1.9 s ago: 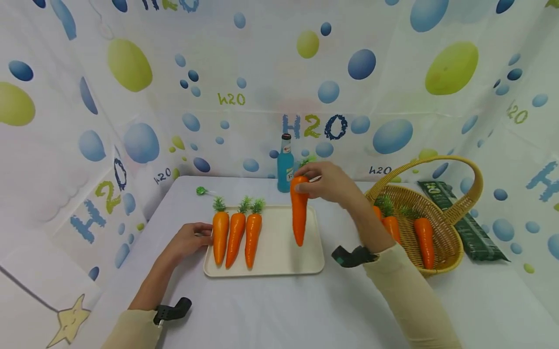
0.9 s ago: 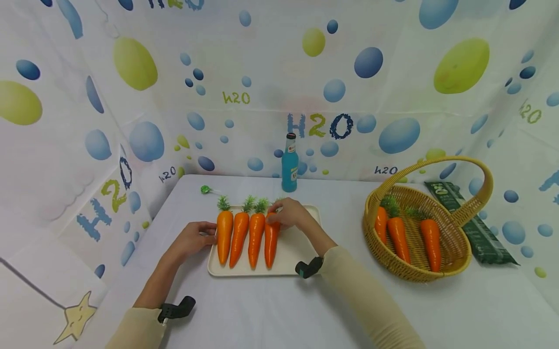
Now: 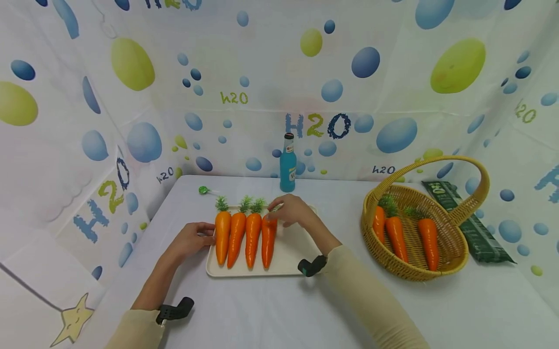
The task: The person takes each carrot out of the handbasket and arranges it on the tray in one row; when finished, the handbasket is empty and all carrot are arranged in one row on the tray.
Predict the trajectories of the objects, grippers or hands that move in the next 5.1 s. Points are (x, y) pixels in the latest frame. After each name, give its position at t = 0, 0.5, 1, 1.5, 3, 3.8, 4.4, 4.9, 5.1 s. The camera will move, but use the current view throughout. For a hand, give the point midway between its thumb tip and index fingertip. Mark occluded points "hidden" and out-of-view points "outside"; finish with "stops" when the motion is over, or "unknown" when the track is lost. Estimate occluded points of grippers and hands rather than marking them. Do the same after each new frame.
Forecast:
right hand: (260, 214) (279, 191) (355, 165) (418, 183) (383, 216) (382, 219) (379, 224) (381, 220) (388, 211)

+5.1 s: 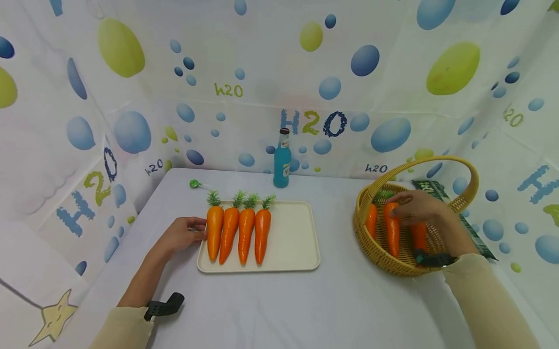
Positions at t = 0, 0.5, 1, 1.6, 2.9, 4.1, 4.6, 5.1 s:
orange carrot with green top: (392, 229) (413, 217) (399, 225) (340, 218) (278, 234) stops
right hand: (381, 209) (403, 193) (387, 199) (328, 194) (266, 216) (280, 195) (327, 156) (397, 150)

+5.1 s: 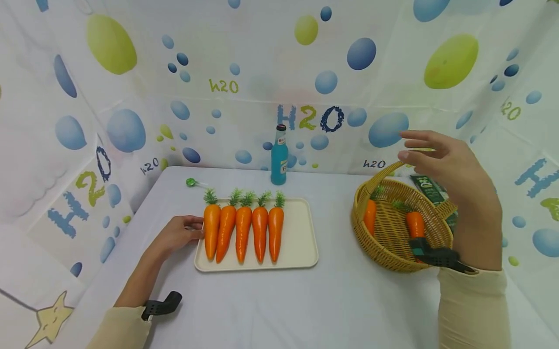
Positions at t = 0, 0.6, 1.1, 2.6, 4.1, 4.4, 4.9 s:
orange carrot with green top: (369, 217) (369, 217) (369, 217) (369, 221) (400, 205) (411, 208) (419, 215)
right hand: (395, 146) (418, 179) (380, 188) (360, 201) (387, 180) (398, 180) (402, 177)

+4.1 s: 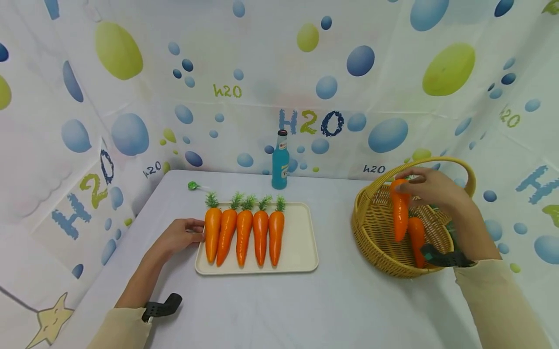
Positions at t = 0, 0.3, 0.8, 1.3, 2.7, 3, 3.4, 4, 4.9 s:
orange carrot with green top: (400, 209) (411, 213) (418, 219) (384, 206) (299, 230) (294, 234) stops
right hand: (387, 184) (398, 184) (401, 182) (367, 176) (286, 209) (283, 214) (280, 217) (287, 207) (371, 161)

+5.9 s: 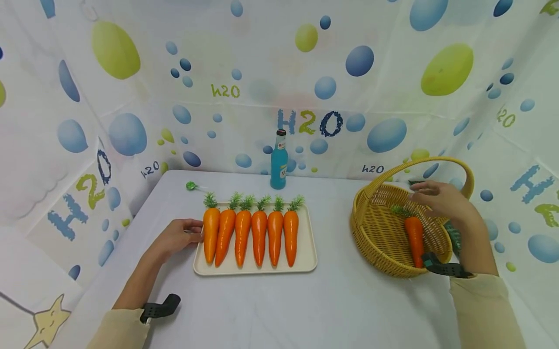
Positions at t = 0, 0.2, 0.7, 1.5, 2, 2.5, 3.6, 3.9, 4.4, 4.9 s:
orange carrot with green top: (415, 240) (415, 240) (415, 240) (410, 239) (409, 240) (408, 241) (412, 229) (415, 225) (420, 228) (368, 212)
right hand: (401, 192) (398, 198) (395, 209) (395, 211) (393, 216) (393, 221) (398, 209) (401, 203) (400, 199) (352, 183)

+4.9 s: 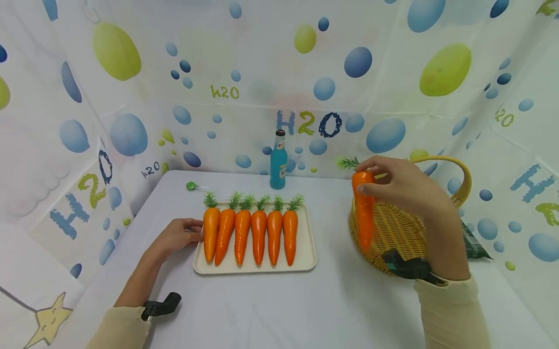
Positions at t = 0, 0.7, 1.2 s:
orange carrot with green top: (364, 209) (313, 219) hidden
right hand: (350, 182) (301, 198) unknown

